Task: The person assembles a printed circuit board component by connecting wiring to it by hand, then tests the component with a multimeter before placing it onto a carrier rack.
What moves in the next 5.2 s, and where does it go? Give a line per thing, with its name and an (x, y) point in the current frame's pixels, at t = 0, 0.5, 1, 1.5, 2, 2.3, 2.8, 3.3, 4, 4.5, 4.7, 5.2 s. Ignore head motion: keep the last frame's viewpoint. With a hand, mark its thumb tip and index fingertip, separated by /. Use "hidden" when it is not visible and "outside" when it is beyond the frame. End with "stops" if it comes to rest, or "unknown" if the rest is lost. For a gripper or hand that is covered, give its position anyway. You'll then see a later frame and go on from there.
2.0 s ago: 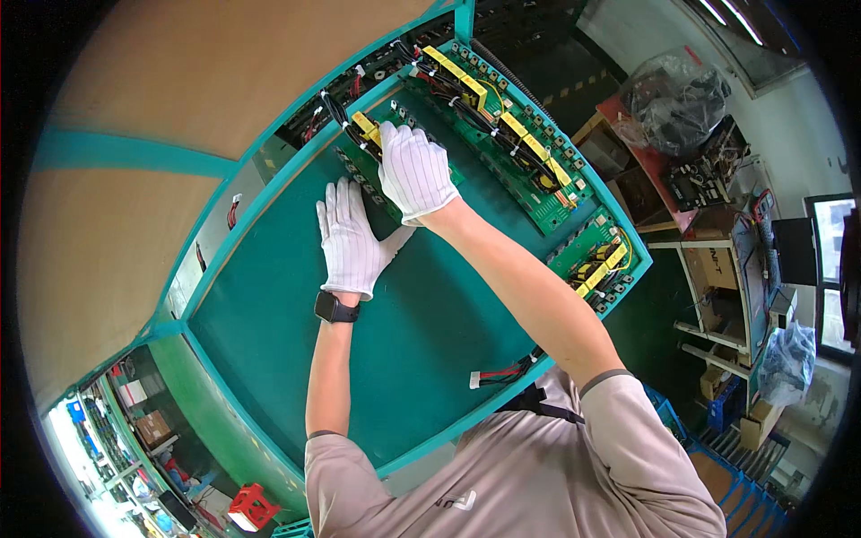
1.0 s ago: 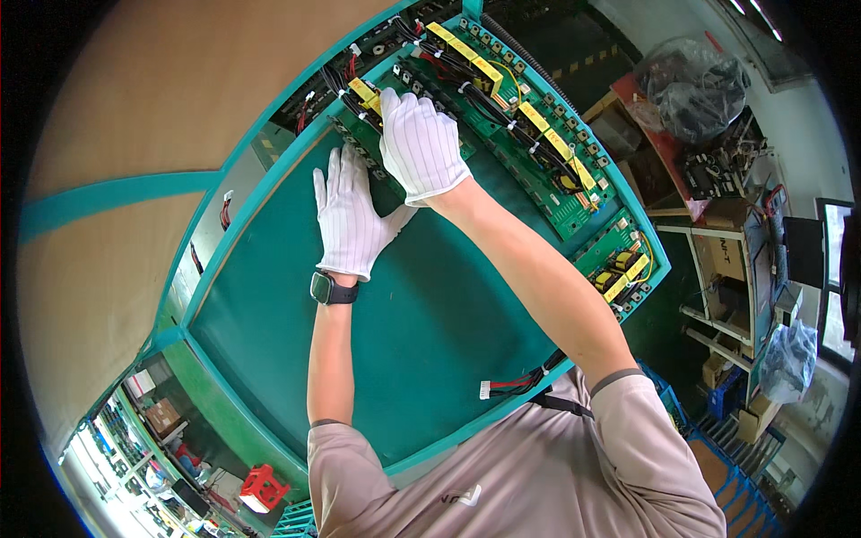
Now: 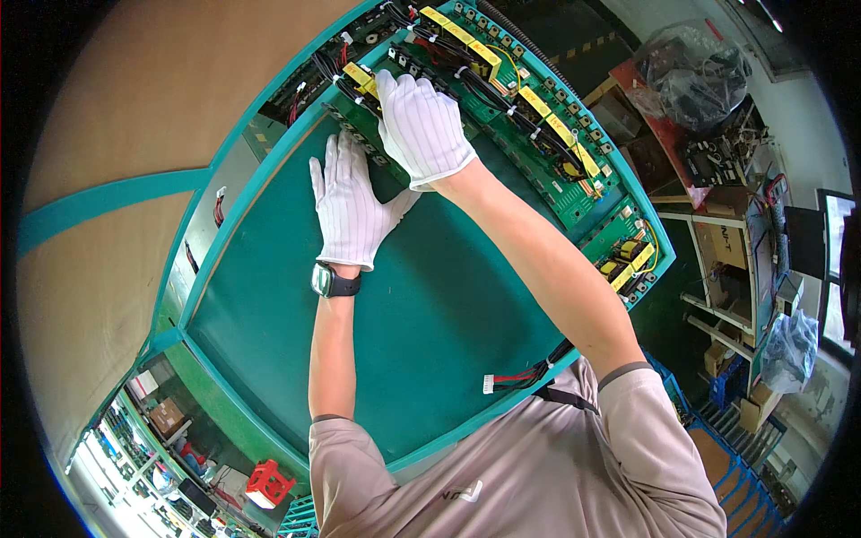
green circuit board with yellow transformers and wire lead: (389, 114) (391, 114) (410, 137) (410, 137) hidden hidden hidden hidden hidden hidden hidden hidden
green circuit board with yellow transformers and wire lead: hidden hidden hidden (670, 404) (670, 404) (670, 404) (670, 404) (661, 404) (689, 403) (748, 328) (759, 295) (760, 265)
left hand: (411, 187)/(354, 138) (410, 181)/(353, 136) (399, 235)/(342, 180) (579, 511)/(647, 423) (709, 394)/(694, 425) (707, 373)/(686, 386) (681, 339)/(666, 357) (627, 365)/(619, 385) (664, 356)/(644, 370) (740, 261)/(734, 255) (751, 241)/(753, 232) (748, 240)/(754, 233)
right hand: (388, 108)/(392, 87) (387, 108)/(391, 85) (439, 284)/(427, 220) (641, 413)/(658, 393) (644, 433)/(637, 427) (634, 434)/(627, 430) (659, 420)/(663, 421) (666, 402)/(665, 402) (688, 410)/(693, 406) (746, 338)/(751, 336) (758, 305)/(762, 303) (760, 273)/(763, 270)

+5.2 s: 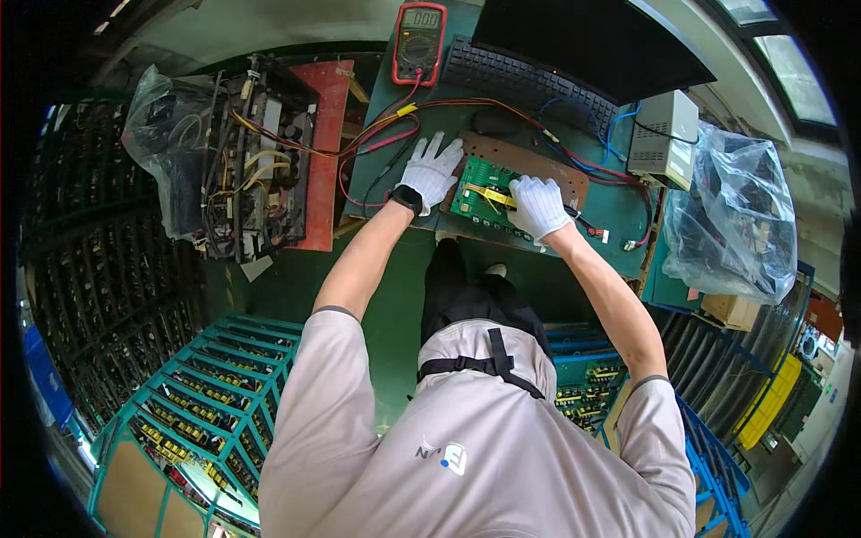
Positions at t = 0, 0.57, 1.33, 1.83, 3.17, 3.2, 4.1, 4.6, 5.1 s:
red and black test cable with white connector: (635, 243) (635, 243) (635, 243) (635, 243) (606, 228) (605, 228) (601, 230) stops
right hand: (515, 207)/(520, 196) (518, 201)/(520, 187) (521, 205)/(522, 194) (506, 201)/(510, 183) (604, 235)/(603, 237) (603, 234)/(601, 237) (600, 232)/(599, 237) (599, 232)/(594, 241) (592, 238)/(589, 240)

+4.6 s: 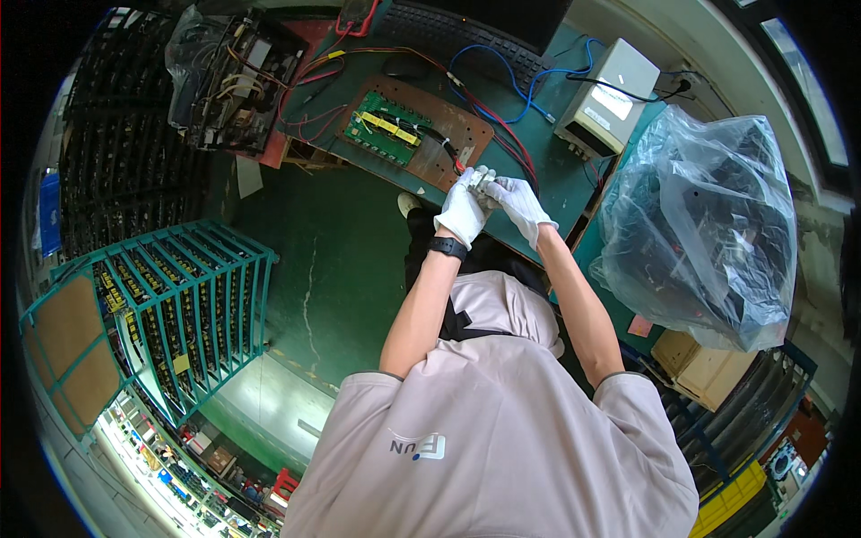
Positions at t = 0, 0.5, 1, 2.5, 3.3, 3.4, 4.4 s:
red and black test cable with white connector: (486, 182) (488, 188) (484, 192) (488, 200) stops
left hand: (467, 167)/(482, 169) (466, 170)/(479, 170) (464, 173)/(475, 175) (203, 124)/(194, 110) (201, 139)/(195, 117) (202, 138)/(196, 117) (205, 132)/(195, 121)
right hand: (486, 184)/(484, 197) (481, 191)/(488, 200) (475, 192)/(482, 201) (451, 282)/(452, 281) (387, 278)/(387, 283) (386, 278)/(386, 281) (396, 279)/(394, 283)

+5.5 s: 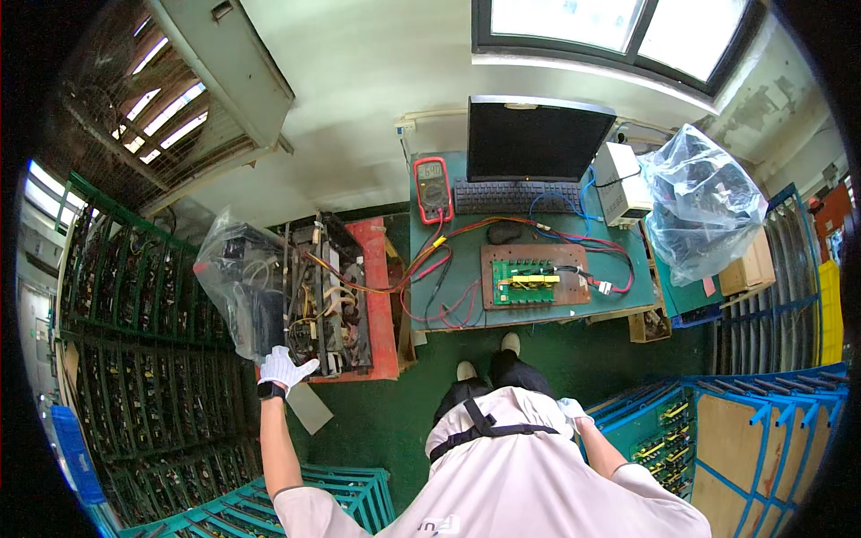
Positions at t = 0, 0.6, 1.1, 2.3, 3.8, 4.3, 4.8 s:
green circuit board with yellow transformers and wire lead: (525, 282) (525, 282) (525, 282) (525, 282) (525, 263) (486, 505) outside
left hand: (315, 363)/(281, 351) (316, 358)/(285, 343) (549, 325)/(545, 317) (583, 284)/(588, 280) (549, 478)/(543, 467) (461, 516)/(463, 495) outside
right hand: (552, 402)/(551, 407) (581, 401)/(582, 403) (607, 294)/(610, 284) (596, 284)/(592, 289) (533, 259)/(533, 242) (488, 475)/(469, 483) outside

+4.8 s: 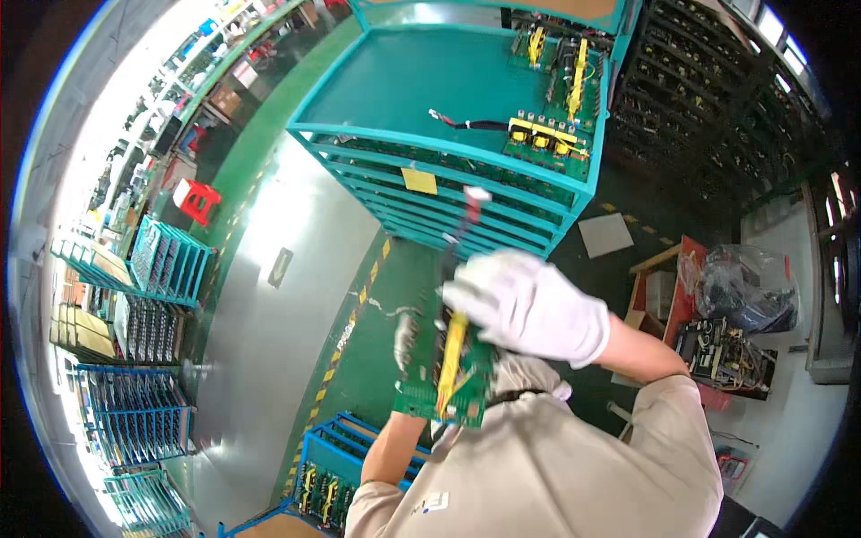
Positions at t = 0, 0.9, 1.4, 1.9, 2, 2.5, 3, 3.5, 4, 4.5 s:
green circuit board with yellow transformers and wire lead: (451, 363) (411, 70) (483, 71) (505, 72) (507, 74) (524, 81) (527, 78) (527, 75) (525, 66) (524, 63)
left hand: (415, 318)/(448, 300) (398, 72)/(416, 70) (454, 99)/(463, 70) (508, 49)/(526, 33) (514, 49)/(531, 39) (532, 47)/(536, 45) (531, 48)/(536, 45) (531, 48)/(536, 44) (497, 91)/(508, 69) (500, 113)/(514, 77)
right hand: (492, 331)/(464, 291) (422, 82)/(448, 64) (488, 85)/(500, 83) (511, 92)/(522, 86) (512, 92)/(525, 88) (528, 94)/(536, 89) (531, 91)/(538, 87) stops

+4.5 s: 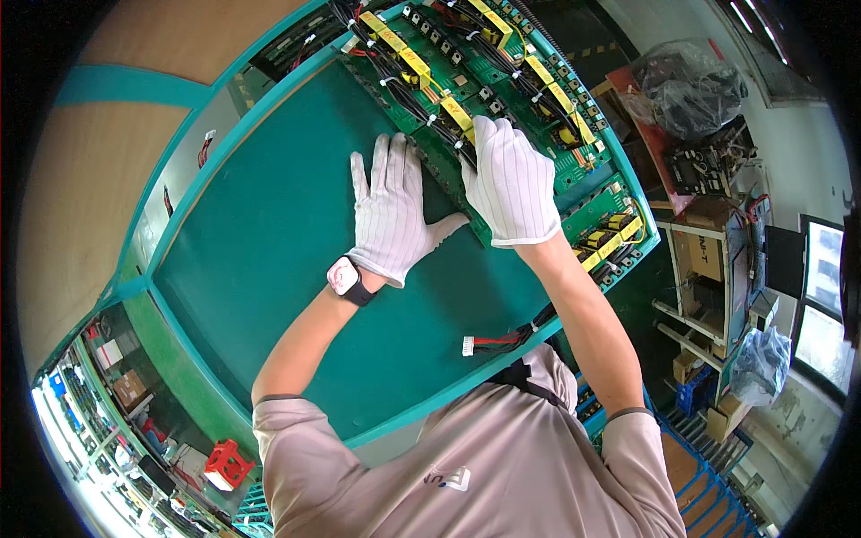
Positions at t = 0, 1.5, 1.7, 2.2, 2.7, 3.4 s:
green circuit board with yellow transformers and wire lead: (475, 152) (694, 375) hidden hidden hidden hidden
left hand: (458, 217)/(410, 144) (639, 393)/(641, 374) (639, 390)/(628, 385) (617, 369)/(609, 359) (641, 340)/(633, 331) (630, 367)/(624, 365)
right hand: (470, 158)/(482, 133) (647, 399)/(654, 395) (640, 423)/(647, 423) (630, 427)/(628, 427) (597, 422)/(592, 420) (620, 424)/(624, 420)

